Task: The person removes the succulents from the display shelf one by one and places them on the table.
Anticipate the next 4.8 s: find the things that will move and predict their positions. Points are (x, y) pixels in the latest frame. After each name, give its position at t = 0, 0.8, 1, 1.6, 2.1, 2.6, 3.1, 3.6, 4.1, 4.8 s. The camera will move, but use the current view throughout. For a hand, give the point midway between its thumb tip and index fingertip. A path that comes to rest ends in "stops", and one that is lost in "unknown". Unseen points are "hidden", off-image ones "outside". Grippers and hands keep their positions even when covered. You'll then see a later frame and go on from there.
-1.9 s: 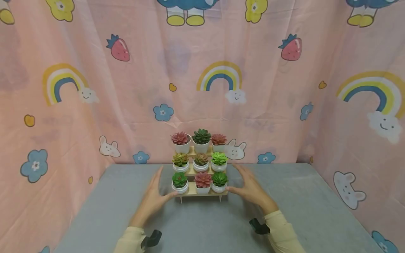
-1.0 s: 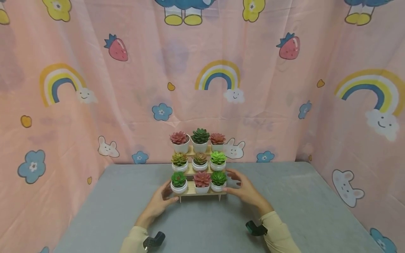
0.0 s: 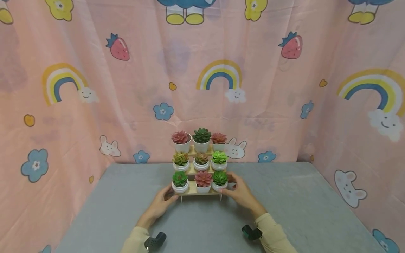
green succulent in round white pot: (220, 181) (226, 181) (231, 178) (242, 175) (245, 177) (244, 183) stops
right hand: (226, 181) (230, 180) (235, 177) (247, 173) (250, 177) (249, 183) (248, 184) (249, 178) (243, 172) (215, 182)

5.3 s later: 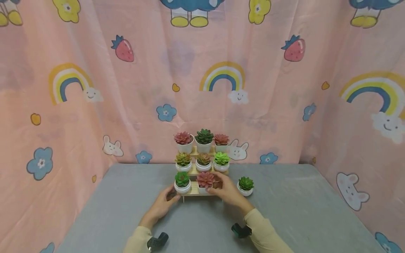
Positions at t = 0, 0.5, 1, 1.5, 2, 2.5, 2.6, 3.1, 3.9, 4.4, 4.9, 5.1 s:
red succulent in angular white pot: (206, 183) (209, 185) (225, 184) (245, 175) (257, 171) (264, 172) (265, 172) (266, 179) (266, 185) stops
right hand: (213, 181) (216, 183) (230, 181) (250, 172) (263, 169) (270, 169) (271, 170) (272, 176) (272, 184) (274, 182) (274, 171) (269, 170)

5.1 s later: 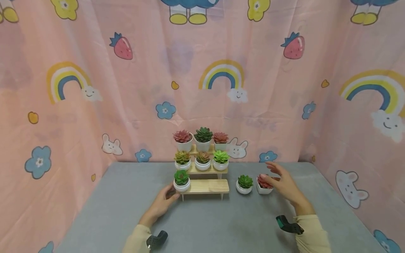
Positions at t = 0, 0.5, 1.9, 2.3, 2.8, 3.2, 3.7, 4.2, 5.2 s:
green red-centered succulent in round white pot: (182, 181) (182, 181) (182, 181) (182, 181) (182, 181) (183, 181) (196, 184) (215, 184) (261, 167)
right hand: (268, 168) (243, 175) (203, 182) (191, 180) (188, 179) (189, 180) (202, 182) (220, 182) (267, 166)

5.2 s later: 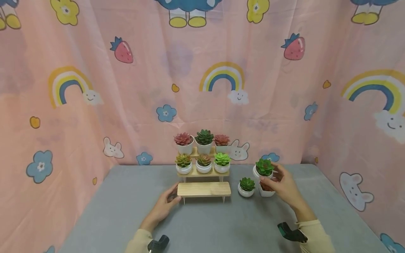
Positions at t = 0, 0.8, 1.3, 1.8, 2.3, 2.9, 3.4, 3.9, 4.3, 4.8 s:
green red-centered succulent in round white pot: (263, 169) (287, 171) (291, 176) (290, 181) (288, 186) stops
right hand: (269, 168) (292, 170) (295, 174) (296, 179) (294, 184) (294, 184) (296, 180) (302, 172) (298, 170) (283, 170)

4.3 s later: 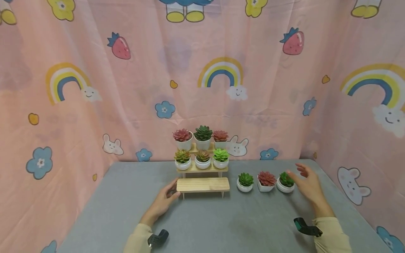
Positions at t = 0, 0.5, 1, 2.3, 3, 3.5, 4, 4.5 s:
lime green succulent in round white pot: (221, 158) (221, 158) (221, 158) (221, 158) (228, 159) (242, 167) (250, 179) (254, 182)
right hand: (296, 166) (282, 165) (272, 166) (225, 157) (231, 157) (245, 165) (253, 176) (258, 180)

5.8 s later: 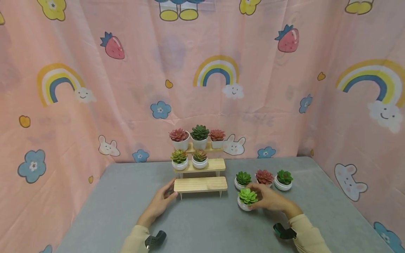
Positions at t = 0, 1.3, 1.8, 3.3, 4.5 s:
brownish succulent in round white pot: (200, 159) (200, 159) (200, 159) (200, 159) (241, 169)
right hand: (250, 197) (253, 196) (250, 184) (205, 158) (244, 166)

